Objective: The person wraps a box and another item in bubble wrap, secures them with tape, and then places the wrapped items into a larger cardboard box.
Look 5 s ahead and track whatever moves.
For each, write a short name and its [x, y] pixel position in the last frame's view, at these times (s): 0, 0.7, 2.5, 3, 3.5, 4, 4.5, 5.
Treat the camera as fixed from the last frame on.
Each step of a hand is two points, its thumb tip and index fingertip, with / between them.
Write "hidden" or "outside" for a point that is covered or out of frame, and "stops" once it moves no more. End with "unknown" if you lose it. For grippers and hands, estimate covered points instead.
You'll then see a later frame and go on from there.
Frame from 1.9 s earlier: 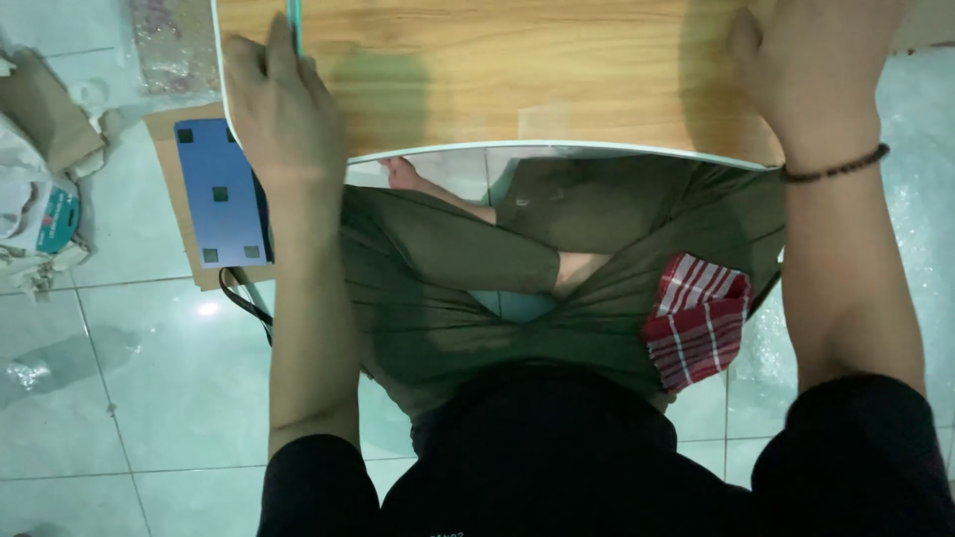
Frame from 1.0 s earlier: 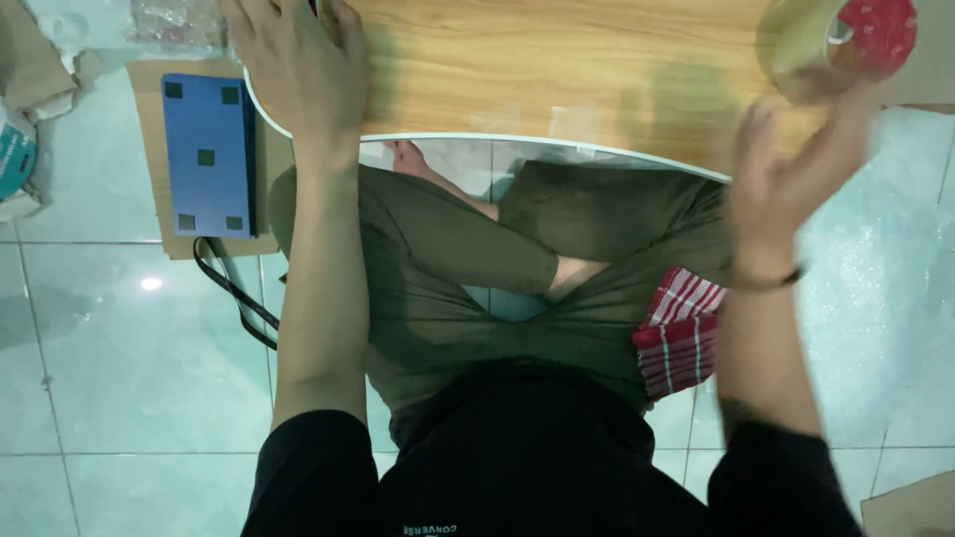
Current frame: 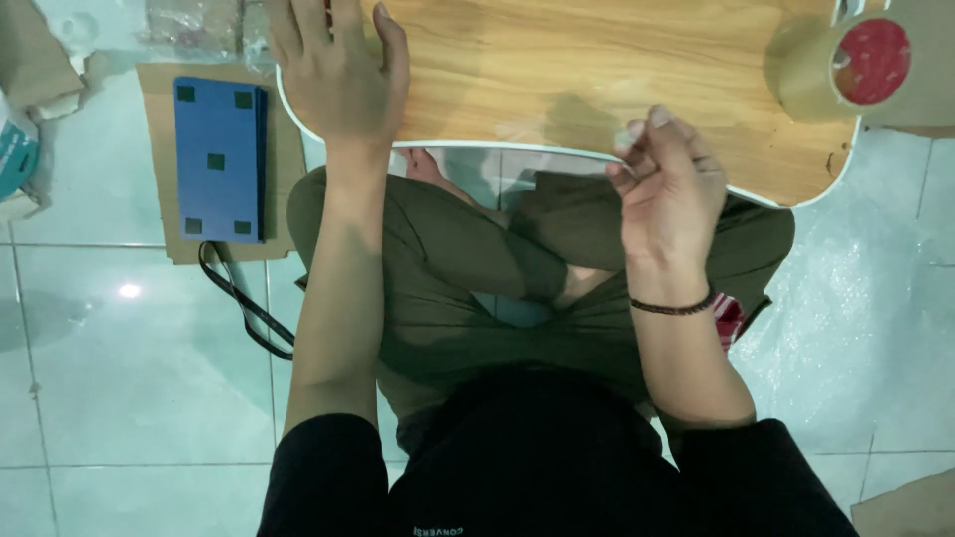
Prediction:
clear tape strip: [627, 140] [544, 140] outside outside outside outside outside hidden
left hand: [375, 5]/outside [544, 156]/[552, 138] outside outside outside outside outside outside
right hand: [669, 117]/[657, 121] [561, 208]/[558, 185] unknown

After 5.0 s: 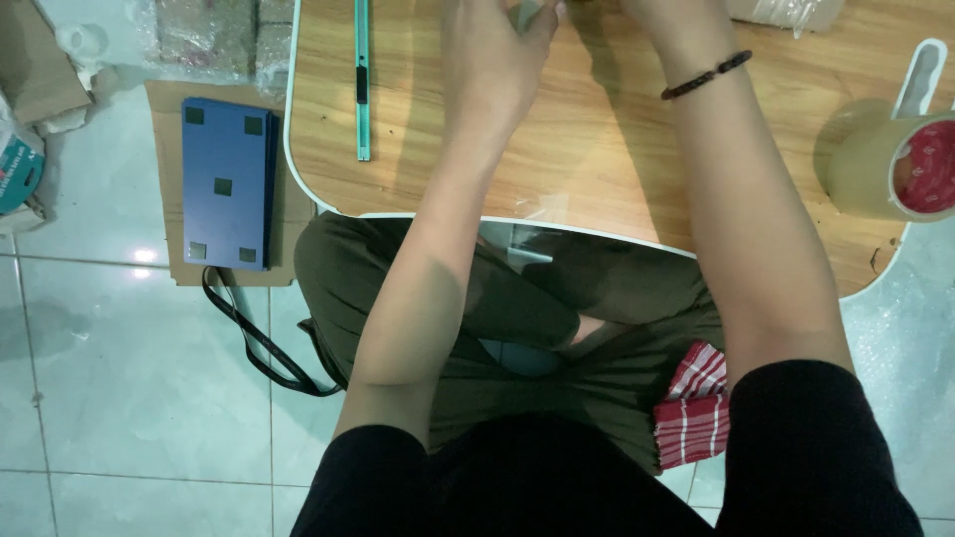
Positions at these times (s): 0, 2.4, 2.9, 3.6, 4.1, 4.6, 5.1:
printed brown cardboard package: [731, 12] hidden hidden [680, 11] outside [719, 65] [703, 52]
clear tape strip: hidden hidden hidden [554, 69] [556, 48] [586, 8] hidden
left hand: [553, 5]/outside [548, 27]/outside [543, 28]/outside [541, 64]/[508, 25] [545, 65]/[553, 57] [579, 20]/[589, 3] outside

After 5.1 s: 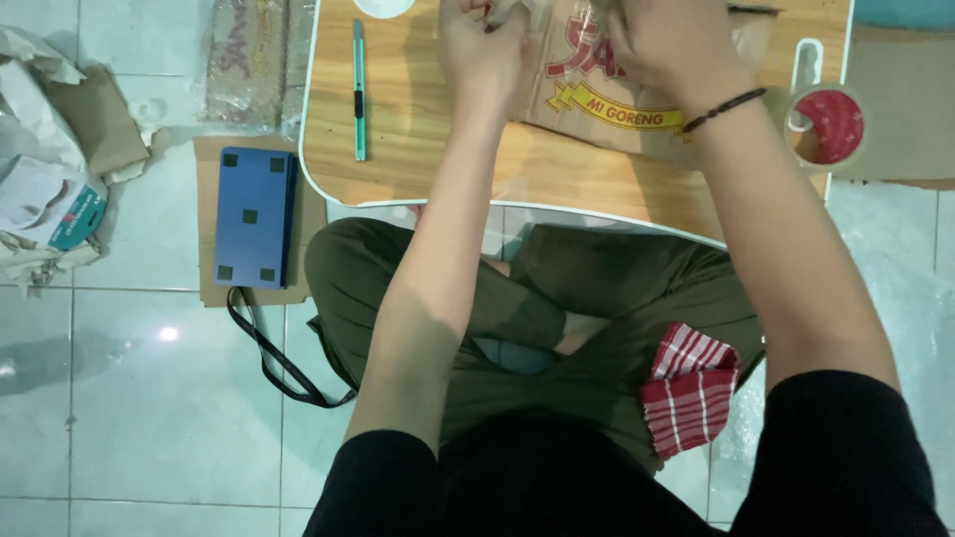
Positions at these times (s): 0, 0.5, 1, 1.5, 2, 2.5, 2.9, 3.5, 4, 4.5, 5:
printed brown cardboard package: [634, 78] [629, 82] [623, 86] [617, 90] [606, 84] [603, 79] stops
clear tape strip: hidden hidden hidden [520, 26] [529, 8] [533, 11] [530, 15] [537, 12] [536, 13] [529, 14] hidden
left hand: [518, 14]/[495, 1] [521, 21]/[501, 15] [530, 3]/[523, 23] outside/[499, 12] [515, 34]/outside [519, 24]/[526, 1] [518, 30]/[520, 6] [514, 36]/[521, 18] [508, 44]/[516, 29] [485, 72]/[516, 24] [497, 66]/[501, 71]

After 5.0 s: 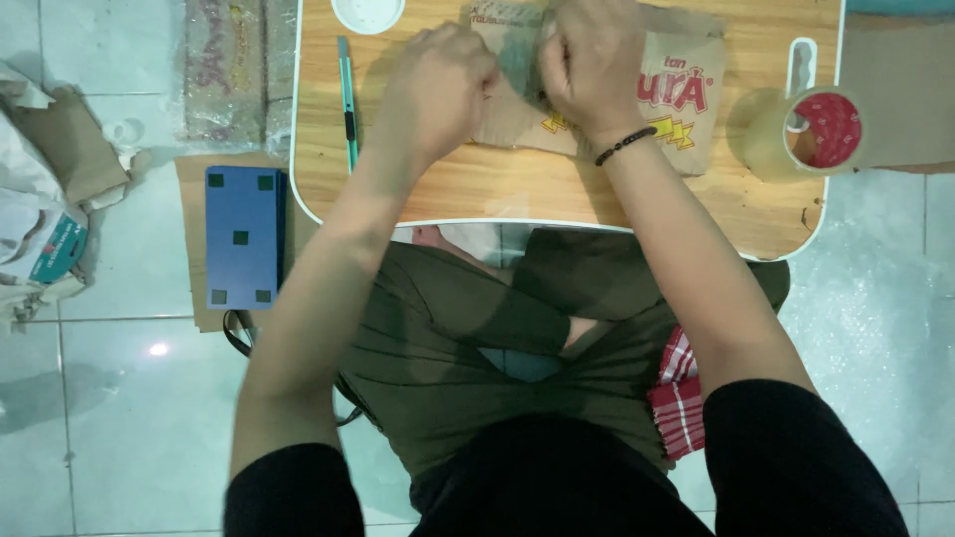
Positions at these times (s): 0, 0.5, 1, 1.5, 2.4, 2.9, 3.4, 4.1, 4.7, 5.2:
printed brown cardboard package: [594, 82] [593, 83] [597, 88] [594, 90] [584, 89] [611, 45] [609, 79] [602, 81] [573, 57] [569, 68]
left hand: [483, 76]/[487, 81] [535, 76]/[525, 4] [562, 78]/[570, 26] [564, 46]/[584, 18] [560, 39]/[568, 19] [570, 20]/outside [578, 84]/[620, 18] [575, 90]/[581, 60] [547, 108]/[565, 63] [562, 105]/[576, 50]
right hand: [555, 34]/[554, 33] outside/[591, 7] [658, 48]/[669, 10] [645, 34]/[651, 24] [622, 125]/[641, 26] [657, 74]/outside [701, 92]/[706, 52] [682, 106]/[695, 87] [639, 126]/[643, 113] [645, 126]/[643, 101]

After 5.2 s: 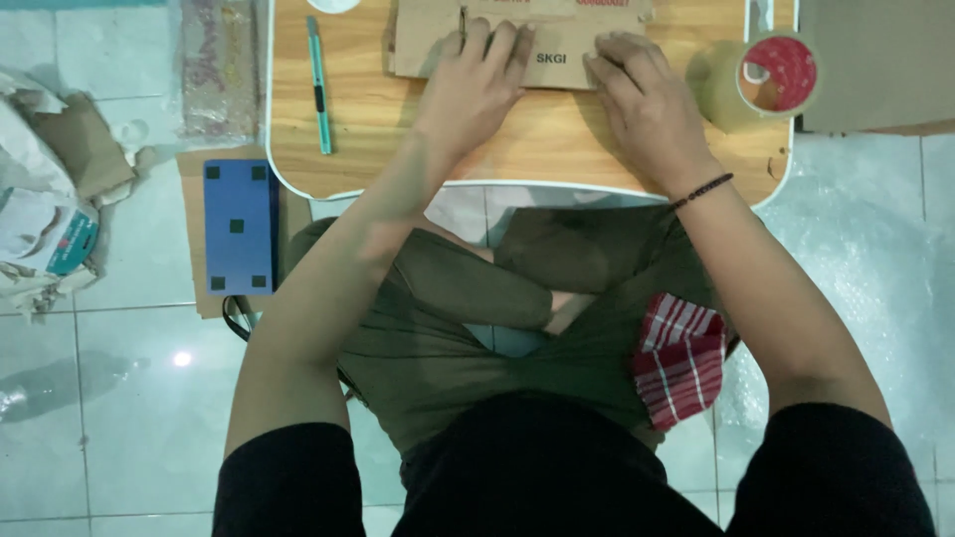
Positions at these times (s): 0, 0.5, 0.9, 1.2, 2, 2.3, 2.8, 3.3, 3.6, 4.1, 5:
printed brown cardboard package: [519, 33] [520, 20] [514, 15] [516, 14] [515, 51] [541, 54] [519, 46] [510, 38] [510, 38] [510, 38] [516, 31]
clear tape strip: hidden hidden hidden hidden [477, 185] [477, 185] [477, 185] [471, 206] [463, 213] [516, 217] [539, 259]
left hand: [520, 73]/[524, 14] [507, 61]/[525, 27] [497, 54]/[511, 8] [523, 57]/outside [560, 267]/[572, 246] [512, 275]/[498, 263] [469, 216]/[493, 222] [450, 215]/[485, 225] [439, 195]/[478, 201] [518, 244]/[537, 240] [522, 265]/[540, 290]
right hand: [596, 83]/[590, 57] [600, 65]/[595, 37] [603, 53]/[598, 19] [611, 59]/[600, 21] [573, 73]/[599, 27] [593, 74]/[608, 56] [610, 65]/[621, 72] [600, 71]/[609, 66] [604, 70]/[613, 60] [525, 246]/[511, 207] [605, 79]/[673, 19]

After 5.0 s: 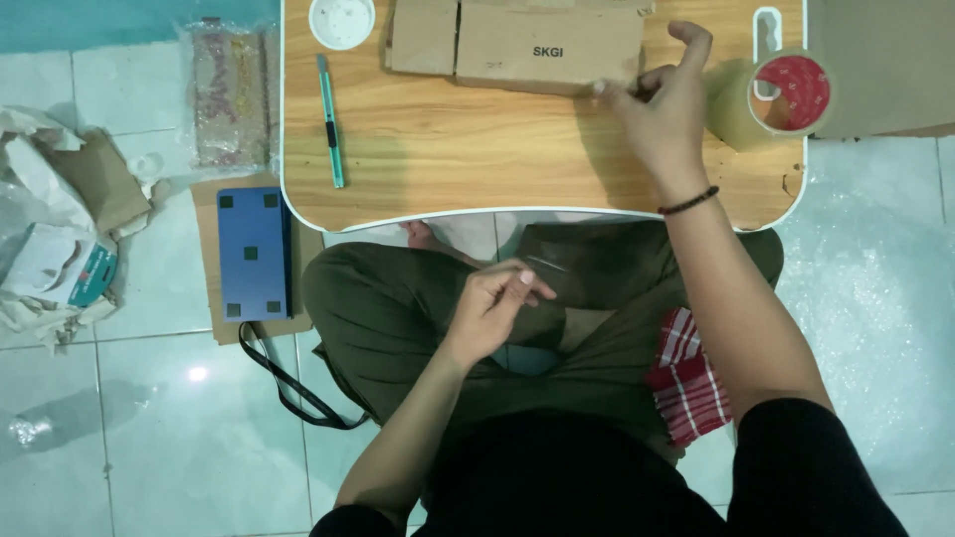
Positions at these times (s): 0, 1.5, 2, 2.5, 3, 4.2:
printed brown cardboard package: [518, 42] [539, 132] stops
clear tape strip: [546, 267] [541, 218] [532, 196] stops
left hand: [530, 274]/[548, 297] [525, 223]/[554, 232] [527, 219]/[554, 229] [528, 219]/[554, 236] [530, 230]/[551, 240] [535, 229]/[550, 238]
right hand: [607, 87]/[673, 28] [609, 232]/[611, 223] [556, 238]/[546, 209] [531, 231]/[523, 191] [539, 216]/[538, 165] [545, 219]/[534, 168]

